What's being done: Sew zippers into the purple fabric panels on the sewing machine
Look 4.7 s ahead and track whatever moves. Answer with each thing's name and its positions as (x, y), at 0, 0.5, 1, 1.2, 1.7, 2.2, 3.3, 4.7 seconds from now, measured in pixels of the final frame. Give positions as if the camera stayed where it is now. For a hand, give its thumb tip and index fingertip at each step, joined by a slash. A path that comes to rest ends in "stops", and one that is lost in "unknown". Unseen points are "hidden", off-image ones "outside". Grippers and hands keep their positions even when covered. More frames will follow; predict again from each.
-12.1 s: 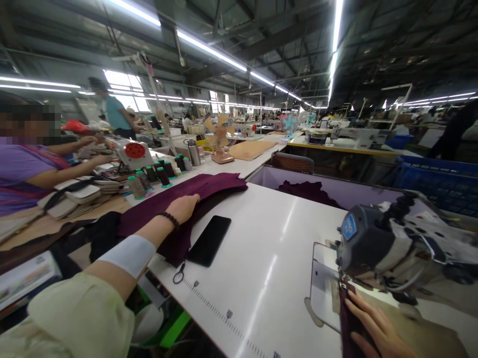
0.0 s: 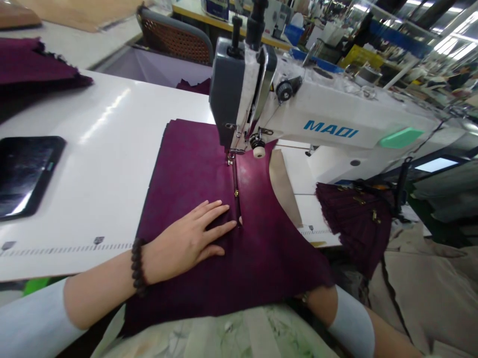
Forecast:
purple fabric panel with zipper slot: (228, 224) (228, 224) (231, 224) (227, 222) (224, 221) (220, 214) (213, 177) (214, 171)
zipper with beige pocket lining: hidden hidden (281, 180) (281, 180) (281, 188) (280, 181) (275, 165) (275, 166)
left hand: (225, 248)/(237, 224) (231, 251)/(239, 226) (234, 258)/(241, 230) (234, 257)/(241, 230) (233, 258)/(238, 231) (231, 245)/(237, 221) (227, 198)/(234, 183) (232, 207)/(237, 185)

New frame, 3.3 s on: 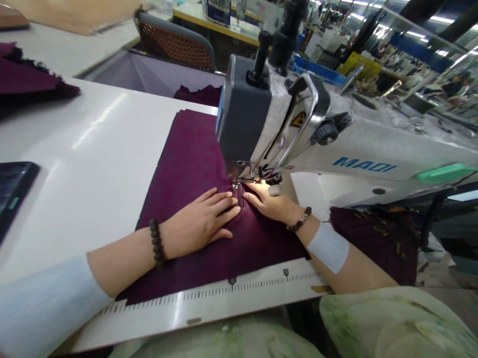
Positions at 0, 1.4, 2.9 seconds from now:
purple fabric panel with zipper slot: (217, 204) (218, 199) (216, 185)
left hand: (233, 231)/(241, 211) (239, 243)/(244, 215) (238, 213)/(241, 194)
right hand: (244, 193)/(240, 186) (245, 200)/(239, 185) (248, 185)/(241, 186)

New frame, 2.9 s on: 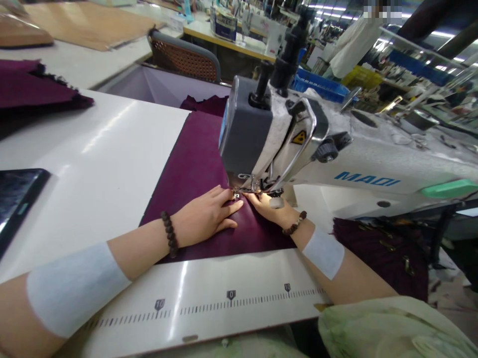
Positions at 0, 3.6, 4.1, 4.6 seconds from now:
purple fabric panel with zipper slot: (218, 194) (258, 209) (250, 199) (250, 200)
zipper with beige pocket lining: (288, 197) (288, 267) (286, 263) (290, 261)
left hand: (239, 223)/(243, 203) (218, 218)/(235, 216) (228, 215)/(233, 215) (222, 201)/(235, 198)

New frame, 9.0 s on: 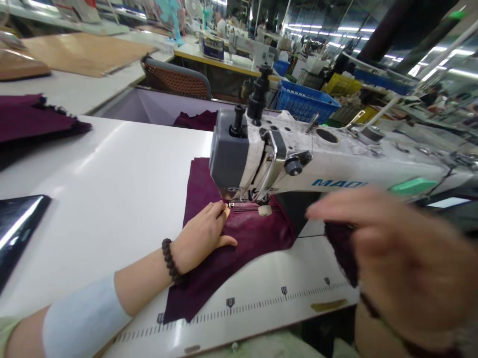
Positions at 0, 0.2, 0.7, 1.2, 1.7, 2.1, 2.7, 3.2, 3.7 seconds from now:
purple fabric panel with zipper slot: (232, 237) (231, 235) (233, 234) (234, 234) (231, 233) (232, 231) (232, 227) (242, 263) (243, 259)
left hand: (236, 242)/(230, 212) (236, 242)/(229, 213) (235, 242)/(228, 210) (235, 241)/(229, 210) (236, 240)/(230, 210) (236, 237)/(231, 210) (233, 231)/(232, 207) (223, 230)/(227, 227) (231, 249)/(234, 225)

